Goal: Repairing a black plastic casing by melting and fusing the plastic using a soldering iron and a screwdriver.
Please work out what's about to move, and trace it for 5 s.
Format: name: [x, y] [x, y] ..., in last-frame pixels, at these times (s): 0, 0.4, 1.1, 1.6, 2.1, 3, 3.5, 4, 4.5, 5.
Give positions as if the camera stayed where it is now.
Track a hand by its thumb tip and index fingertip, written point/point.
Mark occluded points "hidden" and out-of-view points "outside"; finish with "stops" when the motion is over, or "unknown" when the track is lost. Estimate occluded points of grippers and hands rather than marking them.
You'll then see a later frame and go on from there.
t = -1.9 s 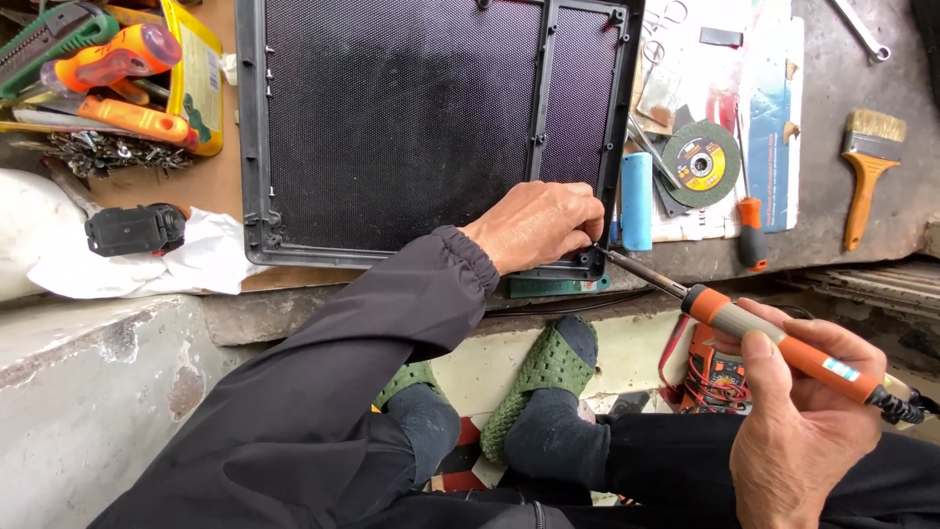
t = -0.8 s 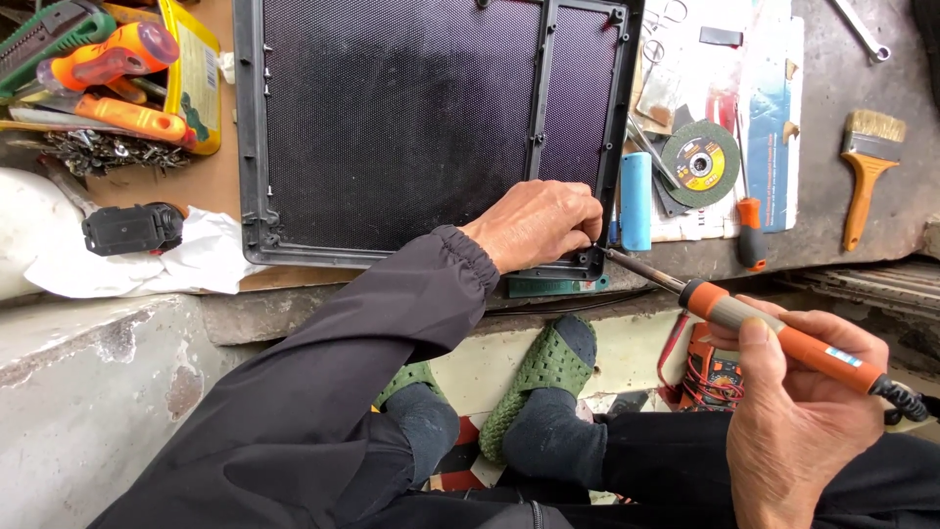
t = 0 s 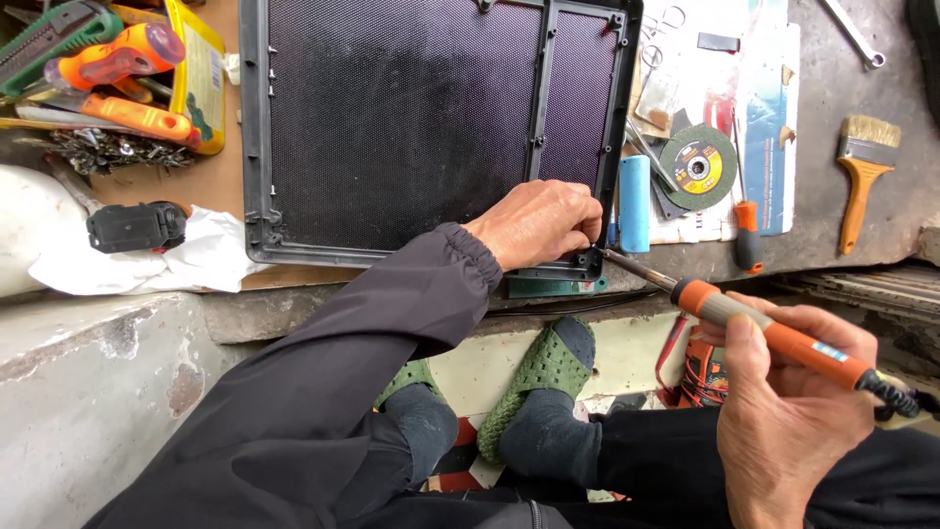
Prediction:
black plastic casing: [436, 122] [436, 122] [416, 118] [448, 102] [411, 103] [403, 115] stops
orange and grey soldering iron: [734, 314] [726, 307] outside [870, 282] [695, 293] [640, 321] [623, 325] [611, 330] [623, 334] [615, 331]
left hand: [579, 242]/[580, 243] [581, 191]/[585, 182] [531, 283]/[535, 279] [516, 287]/[528, 269] [478, 305]/[470, 275] [493, 300]/[491, 277] [494, 300]/[495, 279] [495, 301]/[497, 279] [494, 305]/[501, 279] [466, 299]/[479, 268]
right hand: [739, 325]/[797, 317] [720, 312]/[776, 296] outside [926, 292]/[929, 270] [727, 291]/[739, 270] [671, 336]/[691, 304] [645, 339]/[671, 312] [635, 352]/[656, 328] [648, 352]/[672, 329] [638, 346]/[660, 322]

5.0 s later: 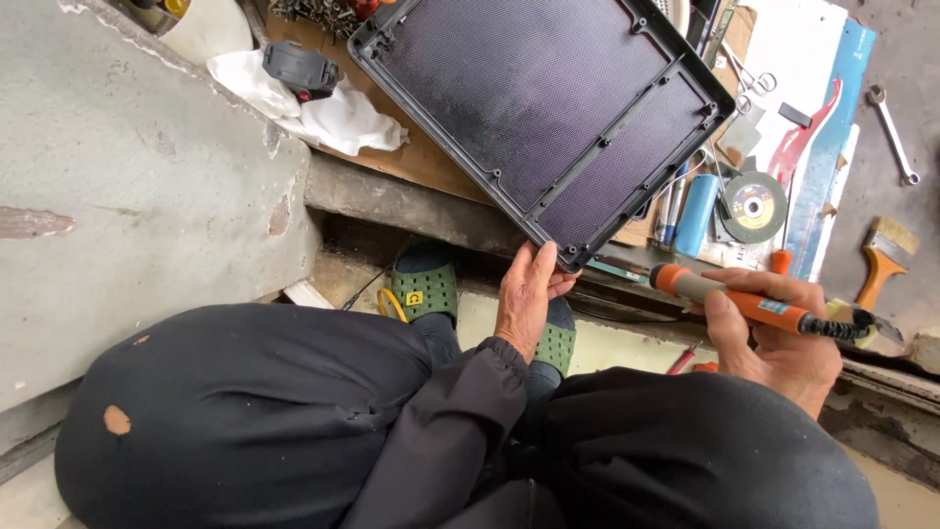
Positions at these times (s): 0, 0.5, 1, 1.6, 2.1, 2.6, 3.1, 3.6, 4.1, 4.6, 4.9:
orange and grey soldering iron: [699, 288] [696, 284] [696, 281] [695, 279] [695, 276] [698, 274] [702, 270] [687, 255] [690, 247] [678, 247] [663, 255]
right hand: [714, 306]/[744, 286] [709, 300]/[739, 284] [709, 297]/[742, 278] [703, 295]/[736, 273] [705, 291]/[738, 269] [710, 290]/[745, 269] [716, 281]/[748, 263] [701, 267]/[719, 253] [703, 252]/[726, 234] [694, 252]/[715, 238] [674, 272]/[685, 249]

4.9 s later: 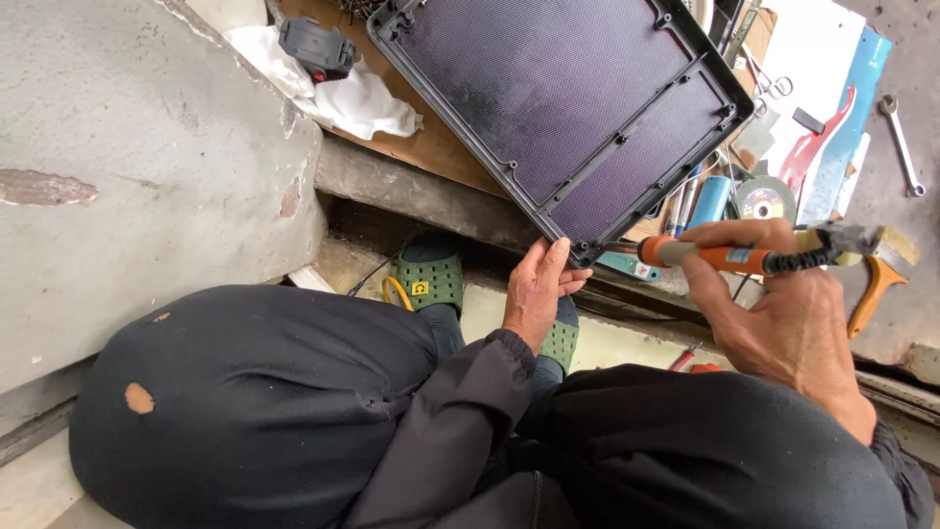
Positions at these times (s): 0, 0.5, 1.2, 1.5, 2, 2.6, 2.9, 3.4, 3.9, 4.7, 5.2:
black plastic casing: [561, 85] [558, 87] [556, 92] [554, 91] [556, 95] [549, 95] [552, 95] [551, 95] [552, 94] [564, 94] [647, 81]
orange and grey soldering iron: [677, 253] [724, 275] [727, 289] [731, 291] [731, 292] [718, 292] [718, 291] [717, 289] [719, 288] [767, 301] outside
left hand: [562, 245]/[573, 236] [561, 245]/[574, 239] [559, 249]/[570, 242] [558, 250]/[569, 241] [559, 251]/[570, 245] [569, 257]/[569, 255] [571, 257]/[572, 257] [571, 256]/[572, 256] [571, 255]/[572, 257] [569, 251]/[578, 253] [643, 259]/[645, 271]
right hand: [688, 270]/[699, 248] [739, 292]/[769, 275] [752, 303]/[785, 286] [755, 302]/[784, 289] [756, 301]/[782, 290] [739, 305]/[776, 291] [739, 302]/[776, 290] [737, 300]/[777, 291] [738, 298]/[780, 289] [795, 311]/[838, 310] outside

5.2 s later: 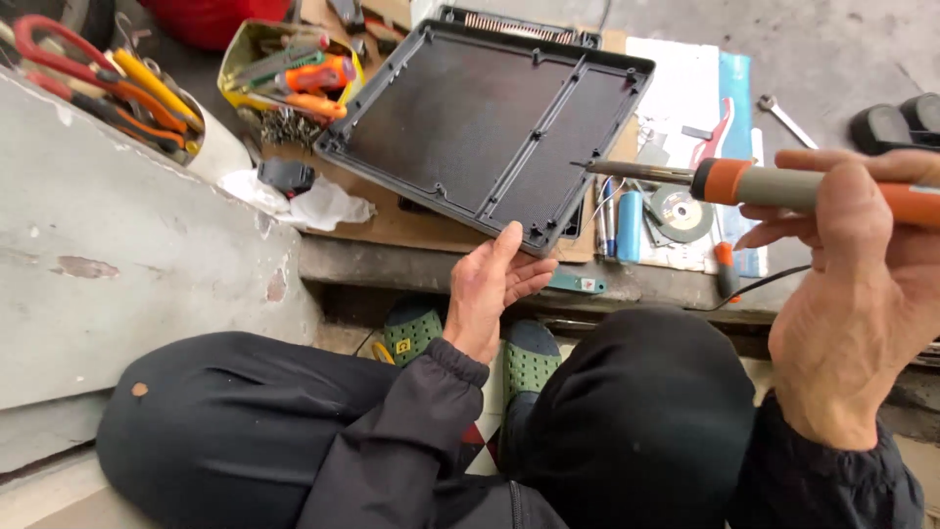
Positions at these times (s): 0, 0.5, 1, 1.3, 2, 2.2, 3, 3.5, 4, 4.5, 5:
black plastic casing: [485, 123] [491, 124] [494, 128] [501, 136] stops
orange and grey soldering iron: [786, 187] [873, 192] [850, 217] [782, 262] [746, 290] [747, 296] [735, 274] [727, 275] [724, 274] stops
left hand: [514, 233]/[531, 246] [543, 210]/[544, 232] [558, 238]/[567, 252] [590, 252]/[598, 261] [599, 225]/[605, 217] [598, 229]/[608, 218] [596, 227]/[595, 217] [593, 230]/[589, 223] stops
right hand: [853, 180]/[864, 166] outside [887, 218]/[892, 214] [805, 272]/[832, 265] [769, 294]/[790, 296] [770, 304]/[791, 303] [753, 280]/[777, 278] [746, 278]/[767, 279] [744, 279]/[765, 278] [739, 280]/[759, 281] [727, 286]/[756, 278]

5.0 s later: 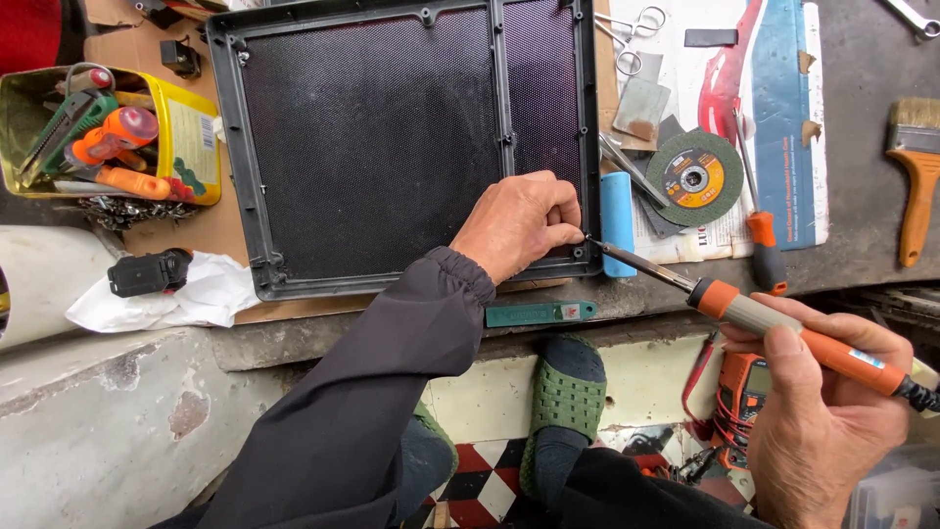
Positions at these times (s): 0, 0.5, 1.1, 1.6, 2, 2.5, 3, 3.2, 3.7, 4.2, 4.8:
orange and grey soldering iron: [761, 317] [761, 323] [756, 326] [755, 318] [758, 291] [749, 273] [722, 277] [709, 275] [693, 253] [738, 209] [829, 337]
left hand: [571, 239]/[564, 235] [572, 238]/[566, 232] [572, 237]/[566, 230] [572, 236]/[566, 229] [572, 236]/[567, 230] [572, 237]/[566, 233] [570, 238]/[571, 230] [569, 235]/[573, 229] [571, 233]/[575, 228] [569, 232]/[573, 230] [573, 226]/[579, 219]
right hand: [776, 335]/[825, 320] [777, 346]/[832, 327] [767, 355]/[822, 337] [768, 342]/[815, 326] [781, 295]/[828, 283] [764, 290]/[819, 260] [732, 313]/[773, 263] [720, 316]/[757, 268] [706, 289]/[743, 236] [750, 240]/[790, 194] [870, 355]/[903, 345]

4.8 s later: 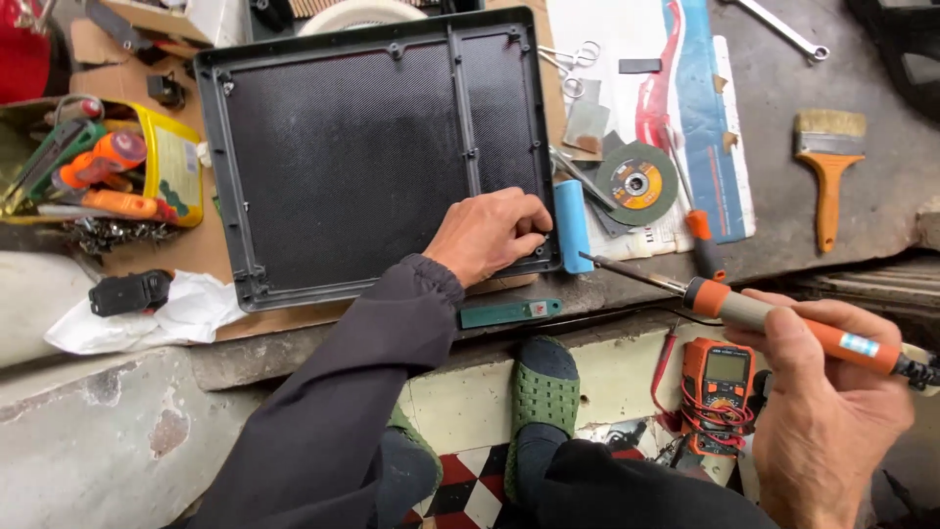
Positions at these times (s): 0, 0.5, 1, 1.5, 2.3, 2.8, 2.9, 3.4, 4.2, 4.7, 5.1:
black plastic casing: [379, 159] [379, 159] [379, 159] [369, 189] [386, 202] [383, 201] [382, 202] [403, 192] [397, 192] [392, 192] [377, 199]
orange and grey soldering iron: [750, 313] [760, 326] [743, 309] [713, 336] [603, 364] [591, 362] [593, 360] [635, 344] [592, 355] [598, 358] [690, 341]
left hand: [532, 238]/[537, 232] [525, 234]/[531, 228] [542, 304]/[548, 281] [509, 302]/[524, 302] [491, 327]/[502, 311] [490, 323]/[502, 312] [489, 323]/[502, 311] [502, 325]/[504, 325] [516, 318]/[518, 296] [513, 316]/[515, 294] [492, 345]/[494, 383]
right hand: [782, 324]/[805, 313] [791, 339]/[809, 331] [764, 325]/[789, 307] [727, 364]/[766, 341] [620, 401]/[620, 373] [604, 398]/[601, 375] [610, 397]/[605, 372] [646, 376]/[661, 345] [598, 396]/[594, 360] [606, 394]/[609, 369] [703, 374]/[742, 345]

